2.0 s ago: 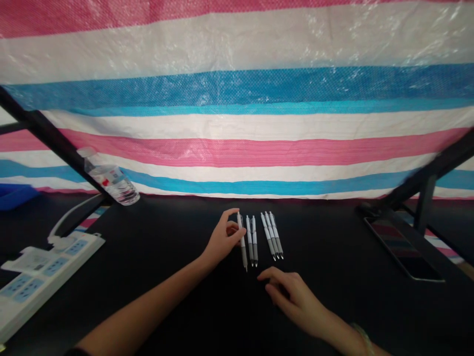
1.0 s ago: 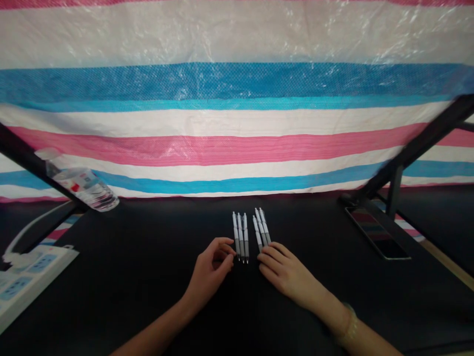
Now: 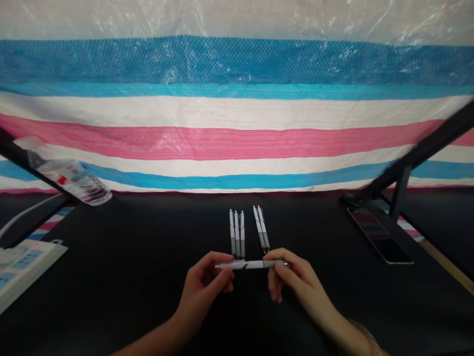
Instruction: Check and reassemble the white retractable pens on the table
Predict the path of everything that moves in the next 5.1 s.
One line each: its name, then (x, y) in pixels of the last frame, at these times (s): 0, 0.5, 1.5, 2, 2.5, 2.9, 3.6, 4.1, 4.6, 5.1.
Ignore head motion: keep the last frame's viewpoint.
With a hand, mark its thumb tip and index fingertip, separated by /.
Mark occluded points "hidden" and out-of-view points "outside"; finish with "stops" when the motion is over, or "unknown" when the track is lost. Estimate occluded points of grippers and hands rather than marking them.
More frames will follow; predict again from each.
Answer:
white retractable pen with gray grip: (252, 264) (246, 276) (241, 276) (242, 274) (242, 271) (245, 268) (245, 272) (240, 285) (237, 278) (238, 277)
left hand: (234, 268)/(233, 264) (232, 269)/(232, 271) (223, 271)/(224, 276) (223, 270)/(222, 275) (221, 268)/(222, 273) (216, 264)/(216, 268) (219, 268)/(219, 273) (226, 280)/(222, 285) (222, 274)/(219, 279) (225, 271)/(223, 275)
right hand: (274, 262)/(267, 266) (261, 280)/(252, 283) (267, 273)/(271, 295) (268, 276)/(273, 291) (271, 266)/(270, 283) (291, 265)/(288, 276) (280, 272)/(276, 280) (270, 284)/(266, 297) (266, 282)/(263, 281) (265, 281)/(268, 293)

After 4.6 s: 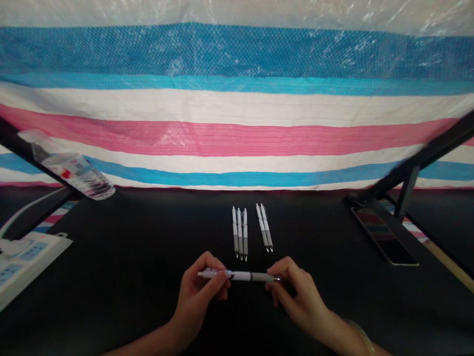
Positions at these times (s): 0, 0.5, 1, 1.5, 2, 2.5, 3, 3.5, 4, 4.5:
white retractable pen with gray grip: (240, 276) (242, 274) (238, 264) (231, 257) (229, 254) (232, 256) (230, 248) (226, 237) (230, 228) (231, 229)
left hand: (226, 271)/(222, 276) (228, 268)/(226, 272) (233, 261)/(233, 258) (235, 250)/(227, 220) (233, 244)/(225, 221) (235, 247)/(226, 223) (232, 242)/(222, 215) (232, 232)/(225, 208) (230, 230)/(229, 211) (220, 244)/(220, 227)
right hand: (269, 280)/(266, 279) (269, 279)/(270, 291) (255, 286)/(257, 301) (260, 284)/(249, 282) (260, 282)/(256, 286) (262, 279)/(258, 284) (262, 277)/(260, 284) (262, 276)/(261, 285) (276, 265)/(271, 267) (367, 232)/(405, 237)

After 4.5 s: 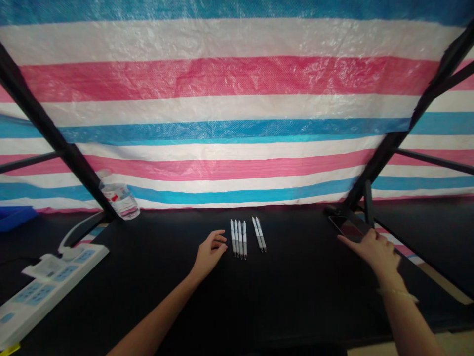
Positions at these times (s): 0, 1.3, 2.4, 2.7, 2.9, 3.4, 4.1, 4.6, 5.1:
white retractable pen with gray grip: (257, 234) (257, 234) (257, 235) (268, 233) (266, 233) (239, 250) (239, 259) stops
left hand: (225, 244)/(224, 232) (227, 246)/(226, 238) (226, 245)/(226, 239) (225, 245)/(225, 237) (233, 249)/(230, 234) (230, 242)/(231, 241) (230, 250)/(235, 256) (226, 253)/(233, 258) (225, 252)/(232, 255)

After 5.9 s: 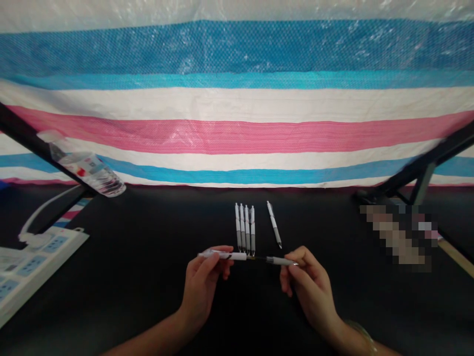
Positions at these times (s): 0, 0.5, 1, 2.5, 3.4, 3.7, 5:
white retractable pen with gray grip: (245, 257) (246, 260) (247, 260) (241, 270) (245, 268) (242, 257) (238, 258)
left hand: (222, 251)/(231, 250) (220, 251)/(230, 251) (225, 255)/(234, 254) (230, 262)/(238, 264) (234, 259)/(244, 262) (236, 250)/(241, 247) (240, 246)/(230, 221)
right hand: (289, 262)/(287, 263) (297, 261)/(294, 261) (289, 264)/(287, 264) (271, 275)/(269, 282) (269, 267)/(279, 300) (259, 281)/(259, 300) (260, 280)/(253, 291)

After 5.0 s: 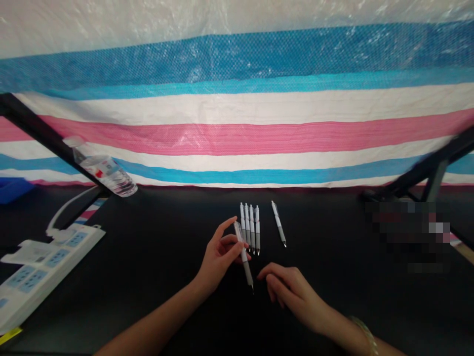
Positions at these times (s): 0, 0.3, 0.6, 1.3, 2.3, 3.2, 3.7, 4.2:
white retractable pen with gray grip: (244, 254) (240, 252) (236, 233) (235, 226) stops
white retractable pen with gray grip: (278, 223) (278, 223) (278, 223) (278, 224) (267, 263) (254, 271) stops
left hand: (245, 243)/(236, 219) (242, 238)/(232, 215) (239, 222)/(232, 201) (234, 239)/(236, 225) (256, 271)/(253, 271) (233, 259)/(242, 292) (230, 260)/(241, 286) (230, 261)/(241, 286)
right hand: (264, 275)/(258, 287) (264, 275)/(257, 284) (266, 272)/(258, 284) (282, 250)/(276, 238) (296, 247)/(298, 268) (275, 275)/(275, 272) (284, 265)/(284, 292) (281, 267)/(282, 286)

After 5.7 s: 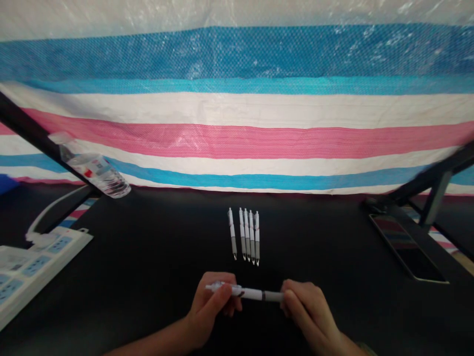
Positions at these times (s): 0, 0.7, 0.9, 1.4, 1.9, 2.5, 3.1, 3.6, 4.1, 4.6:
white retractable pen with gray grip: (250, 294) (246, 290) (246, 289) (246, 283) (237, 263) (230, 263) (230, 261) (226, 250) (225, 234) (229, 237)
left hand: (227, 282)/(237, 306) (224, 276)/(234, 305) (225, 274)/(233, 303) (231, 272)/(234, 295) (234, 257)/(236, 255) (233, 250)/(224, 226) (233, 248)/(222, 226) (228, 236)/(219, 216) (223, 229)/(217, 209) (224, 239)/(232, 227)
right hand: (282, 294)/(284, 314) (278, 300)/(275, 299) (277, 303)/(272, 288) (271, 289)/(276, 316) (262, 297)/(265, 315) (262, 300)/(262, 314) (262, 300)/(263, 313) (262, 299)/(262, 312) (261, 296)/(261, 308) (280, 266)/(271, 259)

